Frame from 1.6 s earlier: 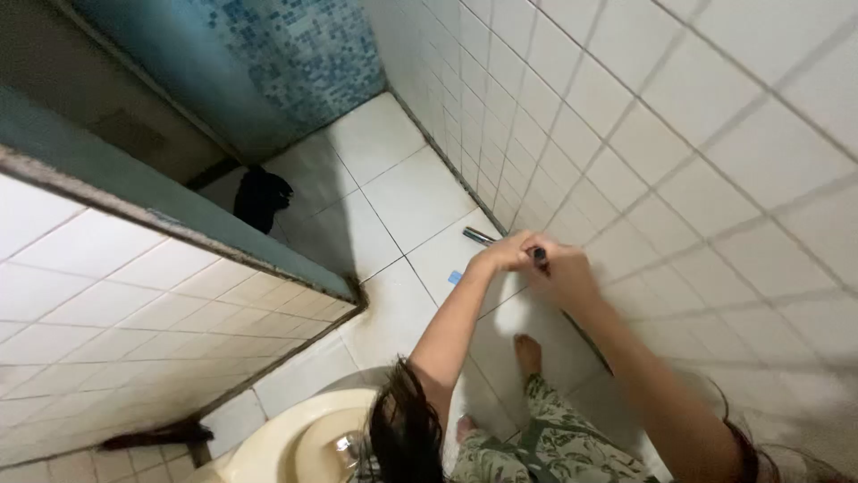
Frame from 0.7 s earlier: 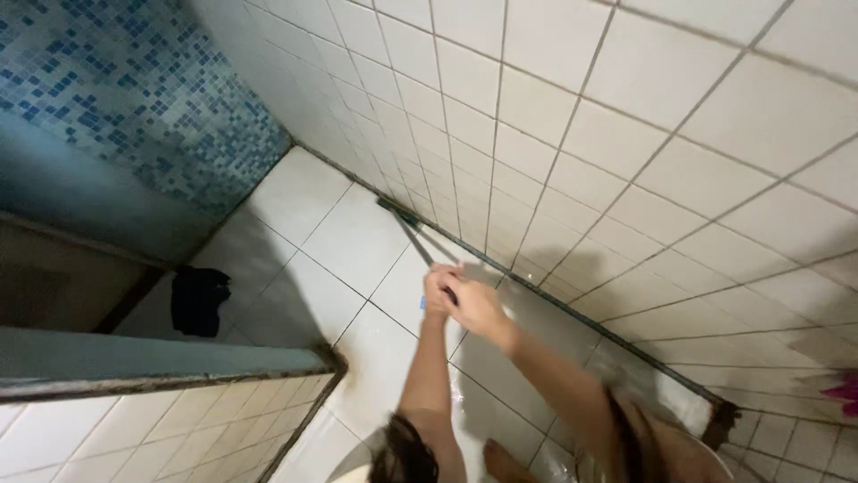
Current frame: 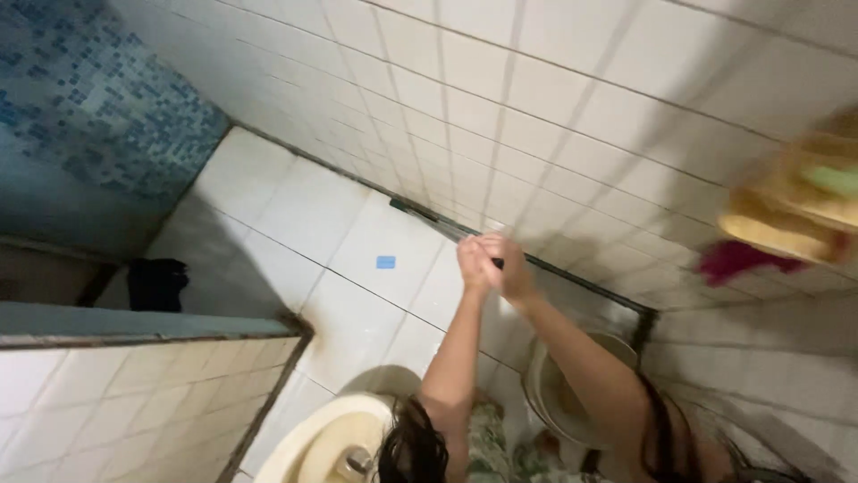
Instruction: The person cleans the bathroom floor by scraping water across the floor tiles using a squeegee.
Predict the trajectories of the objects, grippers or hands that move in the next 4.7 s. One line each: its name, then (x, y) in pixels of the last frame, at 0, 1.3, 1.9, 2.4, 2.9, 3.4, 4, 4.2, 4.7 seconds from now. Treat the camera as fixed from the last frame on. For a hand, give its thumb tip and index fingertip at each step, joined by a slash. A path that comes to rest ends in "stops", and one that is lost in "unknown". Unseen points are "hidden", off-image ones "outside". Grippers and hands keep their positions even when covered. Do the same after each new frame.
long-handled floor squeegee: (444, 229) (553, 359) (511, 386) (513, 392) (500, 421) (463, 453) (460, 349) (462, 308) (452, 267)
left hand: (483, 236)/(491, 243) (563, 365)/(576, 368) (511, 382)/(529, 391) (526, 409)/(536, 417) (522, 463)/(526, 459) (513, 476)/(517, 470) (501, 388)/(502, 383) (499, 361)/(501, 351) (526, 306)/(518, 309)
right hand: (477, 249)/(476, 252) (554, 404)/(554, 413) (474, 430)/(487, 450) (488, 480)/(492, 481) outside outside (472, 398)/(476, 406) (470, 370)/(478, 372) (510, 304)/(509, 322)

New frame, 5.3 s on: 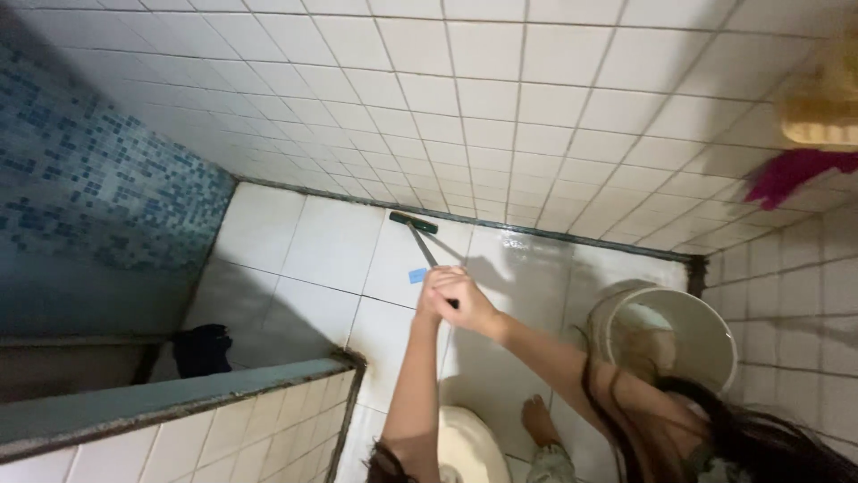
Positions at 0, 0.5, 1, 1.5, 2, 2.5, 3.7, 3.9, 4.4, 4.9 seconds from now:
long-handled floor squeegee: (424, 247) (383, 232) (481, 263) (575, 373) (588, 406) (522, 304) (522, 377) (552, 394) (493, 420) (472, 332)
left hand: (462, 286)/(463, 284) (402, 261)/(407, 263) (518, 287)/(521, 284) (631, 369)/(625, 375) (614, 406)/(610, 415) (564, 315)/(562, 327) (612, 368)/(606, 366) (631, 406)/(624, 392) (552, 428)/(552, 419) (488, 350)/(501, 348)
right hand: (434, 296)/(441, 304) (367, 275)/(385, 281) (503, 304)/(510, 310) (629, 422)/(625, 431) outside (546, 369)/(562, 371) (586, 375)/(591, 384) (602, 423)/(600, 418) (522, 472)/(527, 471) (461, 405)/(483, 415)

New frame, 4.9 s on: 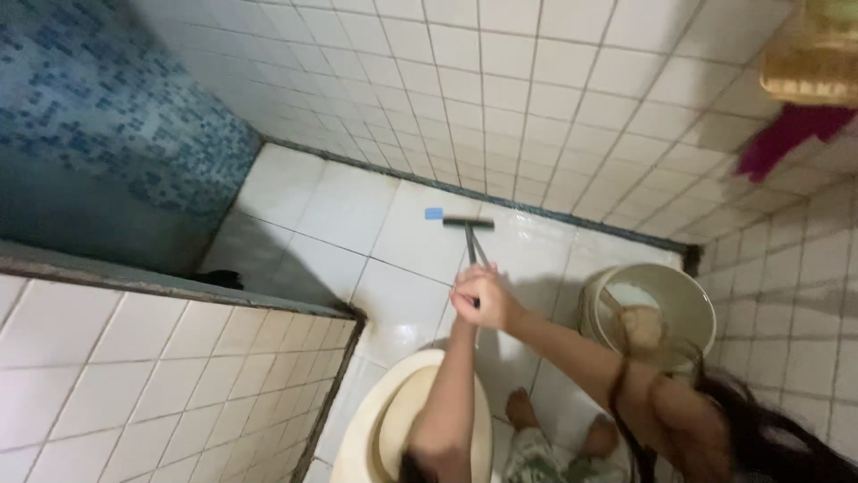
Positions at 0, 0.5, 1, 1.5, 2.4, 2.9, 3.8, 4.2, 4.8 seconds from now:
long-handled floor squeegee: (471, 246) (496, 247) (575, 288) (641, 263) (584, 311) (550, 335) (561, 377) (514, 376) (518, 301)
left hand: (482, 271)/(494, 273) (541, 262)/(538, 275) (589, 287)/(599, 295) (680, 282)/(669, 294) (645, 304)/(635, 299) (581, 344)/(587, 353) (590, 388)/(596, 386) (551, 387)/(556, 396) (554, 324)/(552, 330)
right hand: (454, 295)/(472, 305) (515, 277)/(527, 288) (574, 317)/(578, 325) (661, 299)/(664, 304) (632, 302)/(629, 305) (571, 368)/(585, 381) (584, 429)/(579, 425) (532, 438)/(533, 440) (527, 347)/(530, 355)

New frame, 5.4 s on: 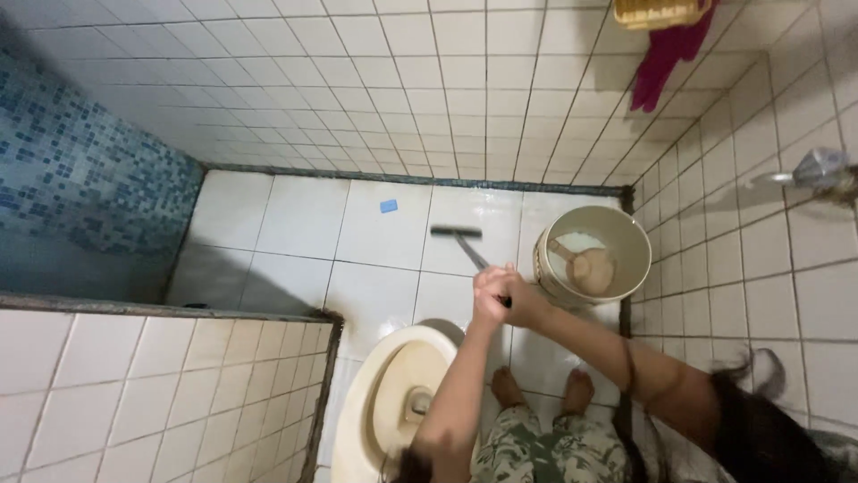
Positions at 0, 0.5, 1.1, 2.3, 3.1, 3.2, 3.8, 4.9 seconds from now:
long-handled floor squeegee: (472, 254) (494, 256) (549, 341) (577, 313) (539, 346) (536, 358) (514, 312) (471, 202)
left hand: (508, 285)/(512, 280) (537, 278)/(533, 279) (574, 354)/(577, 356) (579, 345)/(586, 343) (617, 370)/(615, 357) (613, 371)/(611, 359) (555, 337)/(554, 331) (511, 216)/(506, 215)
right hand: (483, 299)/(495, 306) (508, 278)/(512, 284) (558, 394)/(559, 395) (551, 391)/(564, 397) (609, 360)/(610, 379) (605, 364)/(605, 380) (540, 349)/(546, 353) (505, 242)/(514, 200)

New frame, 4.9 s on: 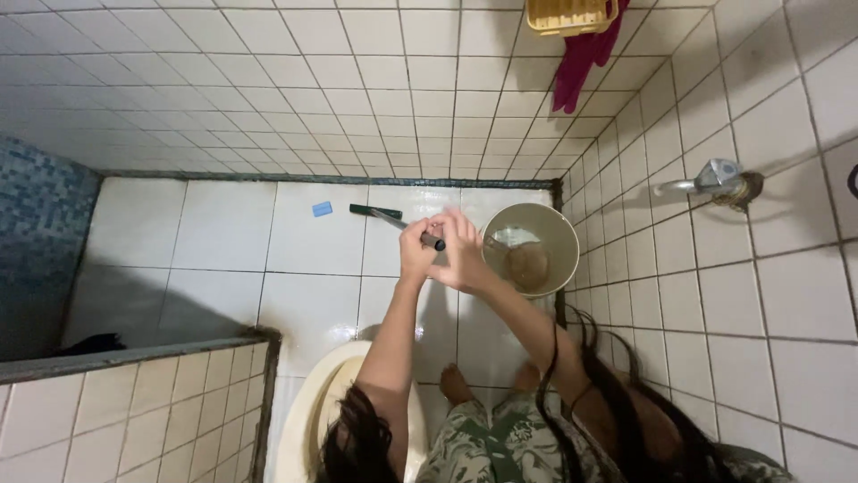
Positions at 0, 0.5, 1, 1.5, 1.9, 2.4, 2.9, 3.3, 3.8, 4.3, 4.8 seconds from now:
long-handled floor squeegee: (395, 221) (414, 201) (386, 188) (302, 199) (288, 211) (301, 192) (256, 180) (235, 169) (347, 179) (448, 260) (436, 274)
left hand: (438, 234)/(433, 233) (461, 220)/(454, 227) (419, 210)/(415, 213) (356, 225)/(356, 220) (298, 224)/(316, 205) (347, 212)/(349, 216) (313, 196)/(312, 188) (283, 182)/(285, 195) (395, 202)/(394, 205) (484, 264)/(486, 265) (474, 290)/(480, 283)
right hand: (429, 267)/(434, 223) (439, 224)/(443, 223) (394, 225)/(392, 222) (317, 240)/(323, 239) (285, 231)/(299, 241) (292, 234)/(302, 231) (275, 200)/(279, 205) (247, 196)/(253, 201) (369, 209)/(367, 213) (467, 289)/(469, 291) (449, 314)/(448, 308)

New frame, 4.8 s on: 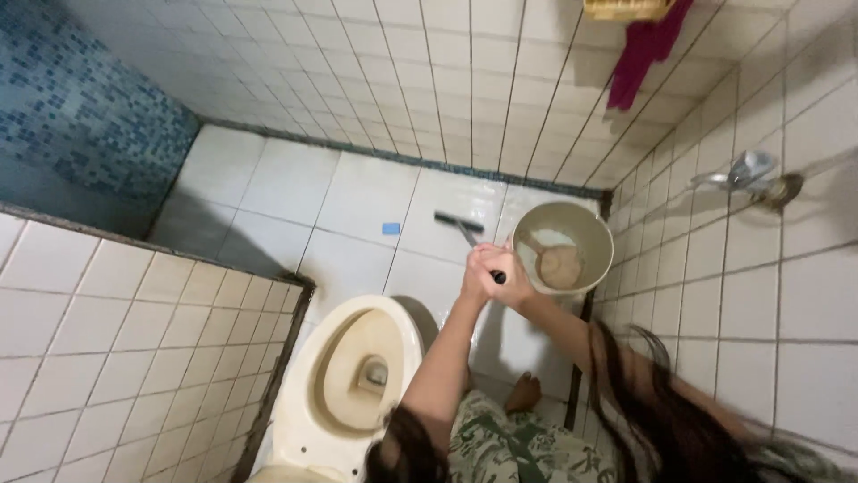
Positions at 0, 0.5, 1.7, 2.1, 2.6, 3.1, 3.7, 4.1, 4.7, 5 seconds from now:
long-handled floor squeegee: (469, 236) (425, 204) (436, 191) (470, 226) (471, 304) (480, 333) (475, 306) (472, 270) (388, 210) (339, 248)
left hand: (503, 263)/(509, 258) (461, 229)/(455, 239) (466, 208)/(468, 210) (496, 261)/(498, 258) (511, 311)/(507, 304) (515, 330)/(506, 349) (498, 317)/(495, 327) (504, 302)/(507, 299) (419, 225)/(415, 243) (370, 248)/(371, 273)
right hand: (473, 269)/(474, 265) (421, 247)/(425, 246) (407, 238)/(414, 242) (458, 275)/(466, 283) (473, 332)/(482, 320) (492, 374)/(494, 363) (475, 353)/(477, 347) (478, 314)/(481, 311) (384, 246)/(390, 244) (347, 281)/(351, 278)

